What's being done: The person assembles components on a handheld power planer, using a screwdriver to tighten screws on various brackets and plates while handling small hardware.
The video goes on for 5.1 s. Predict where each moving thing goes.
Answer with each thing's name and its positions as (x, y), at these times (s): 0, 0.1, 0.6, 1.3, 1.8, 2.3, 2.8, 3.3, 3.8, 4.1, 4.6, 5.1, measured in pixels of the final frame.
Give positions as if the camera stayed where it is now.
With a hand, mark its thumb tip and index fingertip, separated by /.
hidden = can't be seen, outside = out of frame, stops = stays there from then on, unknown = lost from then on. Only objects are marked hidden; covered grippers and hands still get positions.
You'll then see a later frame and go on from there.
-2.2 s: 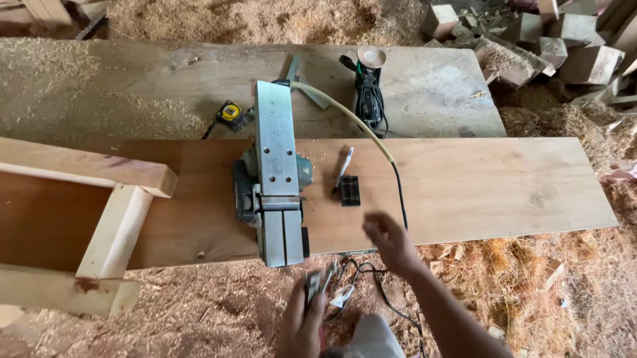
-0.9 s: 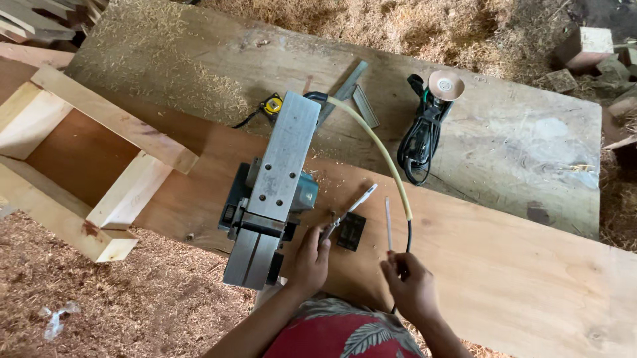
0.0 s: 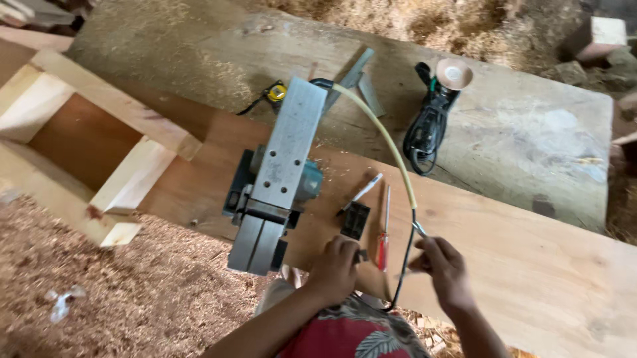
electric hand planer: (279, 177) (279, 177) (279, 177) (279, 178) (280, 186) (272, 181) (272, 182) (267, 180) (252, 176) (271, 180) (273, 177) (270, 174)
metal T-handle socket wrench: (419, 239) (437, 254) (411, 261) (353, 248) (339, 243) (308, 217) (299, 210) (302, 208) (300, 202) (298, 204) (296, 206) (287, 216)
slotted metal blade plate: (358, 256) (367, 262) (342, 262) stops
left hand: (354, 265)/(359, 250) (360, 267)/(365, 253) (327, 241)/(322, 230) (247, 200)/(244, 191) (249, 207)/(247, 198) (265, 210)/(239, 192) (266, 210)/(240, 194) (265, 206)/(240, 191) (269, 197)/(246, 162) (309, 164)/(276, 121) stops
right hand: (429, 242)/(416, 248) (443, 256)/(431, 258) (415, 266)/(411, 268) (355, 252)/(354, 253) (337, 247)/(340, 241) (307, 223)/(304, 211) (291, 211)/(292, 211) (294, 209)/(316, 217) (291, 203)/(307, 215) (287, 197)/(305, 216) (287, 197)/(302, 214) (282, 200)/(295, 216)

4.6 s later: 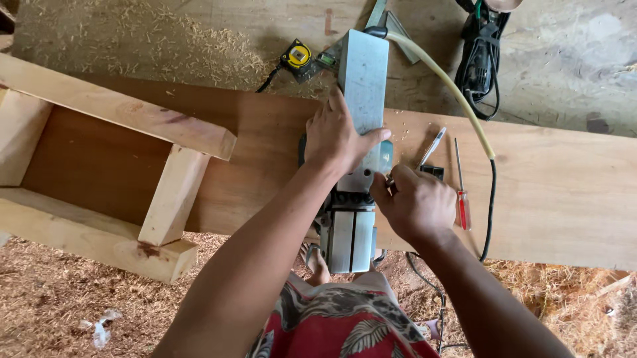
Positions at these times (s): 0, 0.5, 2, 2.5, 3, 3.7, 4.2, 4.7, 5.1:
electric hand planer: (359, 157) (360, 157) (363, 161) (354, 157) (355, 161) (360, 159) (368, 161) (373, 168) (368, 166)
metal T-handle socket wrench: (390, 184) (388, 198) (384, 200) (388, 200) (387, 189) (381, 196) (385, 193) (390, 201) (381, 203)
left hand: (388, 136)/(331, 84) (387, 135)/(330, 82) (386, 132)/(330, 84) (320, 191)/(309, 149) (320, 196)/(309, 155) (335, 176)/(311, 136) (401, 127)/(339, 71) (402, 133)/(344, 74) (395, 123)/(336, 73)
right hand: (375, 175)/(400, 192) (375, 181)/(401, 197) (363, 195)/(391, 213) (367, 196)/(395, 222) (367, 187)/(393, 205) (363, 184)/(387, 199) (369, 184)/(398, 200) (375, 187)/(401, 198) (378, 214)/(397, 195)

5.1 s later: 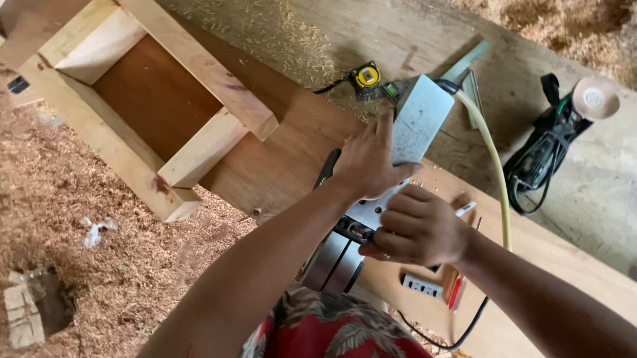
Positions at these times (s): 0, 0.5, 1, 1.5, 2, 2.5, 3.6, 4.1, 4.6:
electric hand planer: (378, 197) (368, 176) (351, 179) (356, 182) (365, 192) (365, 187) (357, 182) (357, 188) (353, 185)
metal T-handle socket wrench: (372, 236) (382, 216) (350, 222) (354, 221) (355, 215) (354, 224) (398, 211) (376, 270) (381, 244)
left hand: (418, 169)/(384, 104) (320, 205)/(327, 158) (308, 207)/(312, 168) (336, 189)/(332, 144) (405, 174)/(372, 102) (404, 175)/(375, 98) (313, 210)/(305, 182) (306, 215)/(311, 182) (303, 210)/(312, 175)
right hand: (365, 244)/(389, 236) (362, 215)/(378, 221) (337, 214)/(353, 244) (345, 204)/(359, 235) (346, 203)/(359, 231) (344, 207)/(359, 231) (376, 221)/(382, 224) (376, 274)/(380, 276) (372, 243)/(377, 249)

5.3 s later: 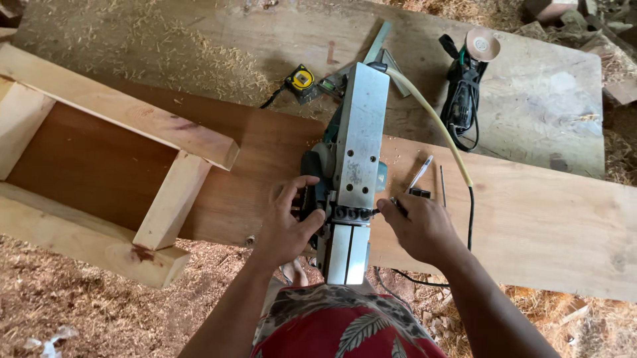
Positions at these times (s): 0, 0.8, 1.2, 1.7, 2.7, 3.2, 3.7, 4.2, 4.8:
metal T-handle socket wrench: (390, 205) (390, 204) (375, 236) (395, 206) (383, 202) (377, 206) (376, 200) (376, 213) (368, 205)
left hand: (321, 214)/(314, 181) (394, 147)/(344, 100) (389, 156)/(344, 96) (342, 187)/(331, 140) (323, 206)/(317, 181) (335, 194)/(317, 159) (387, 151)/(339, 100) (386, 153)/(338, 102) (377, 153)/(331, 102)
right hand: (382, 204)/(402, 223) (377, 194)/(399, 211) (370, 212)/(389, 225) (389, 208)/(403, 217) (368, 199)/(389, 222) (362, 198)/(380, 214) (359, 194)/(384, 213) (363, 200)/(385, 216) (363, 211)/(382, 201)

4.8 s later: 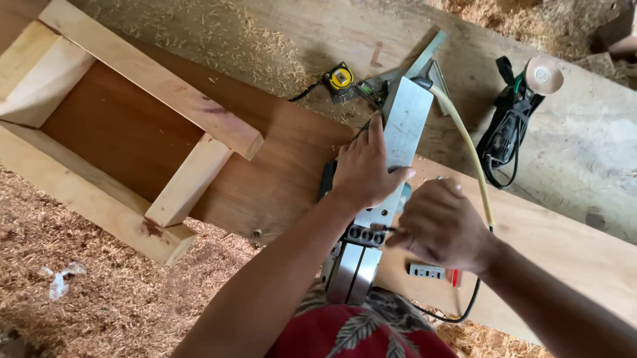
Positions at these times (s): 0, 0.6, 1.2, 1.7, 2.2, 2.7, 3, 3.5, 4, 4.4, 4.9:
electric hand planer: (376, 199) (381, 189) (385, 187) (385, 191) (382, 197) (388, 180) (383, 181) (377, 182) stops
metal T-handle socket wrench: (390, 231) (392, 228) (387, 225) (389, 219) (376, 236) (401, 193) (406, 206) (401, 249) (408, 238) (414, 247) (403, 241)
left hand: (410, 172)/(373, 110) (335, 224)/(335, 184) (350, 209)/(342, 170) (424, 169)/(379, 104) (421, 172)/(377, 106) (378, 178)/(363, 143) (342, 223)/(330, 201) (337, 223)/(321, 201) stops
right hand: (384, 236)/(407, 229) (379, 228)/(396, 248) (376, 213)/(392, 236) (371, 213)/(395, 241) (369, 224)/(394, 242) (388, 248)/(399, 233) (398, 223)/(412, 218) (390, 229)/(402, 252) (404, 238)/(417, 250) (403, 230)/(413, 255) (399, 247)/(415, 250)

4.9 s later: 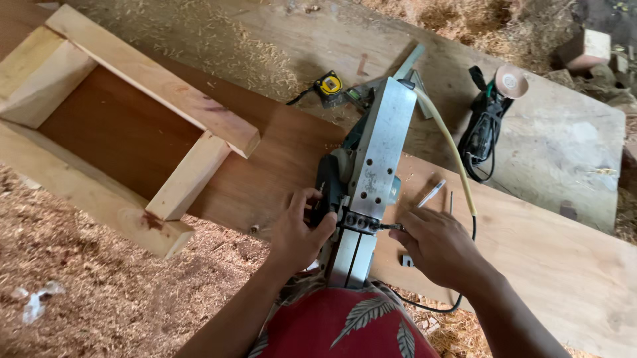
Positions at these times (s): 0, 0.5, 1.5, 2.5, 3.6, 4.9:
metal T-handle socket wrench: (396, 228) (391, 263) (458, 222) (414, 188) stops
left hand: (334, 216)/(317, 195) (382, 284)/(380, 260) (399, 259)/(392, 245) (373, 223)/(372, 213) (356, 229)/(355, 209) (354, 227)/(350, 213)
right hand: (393, 232)/(408, 235) (388, 266)/(389, 281) (463, 203)/(450, 229) (415, 210)/(413, 203) (358, 226)/(372, 222) (354, 227)/(371, 228)

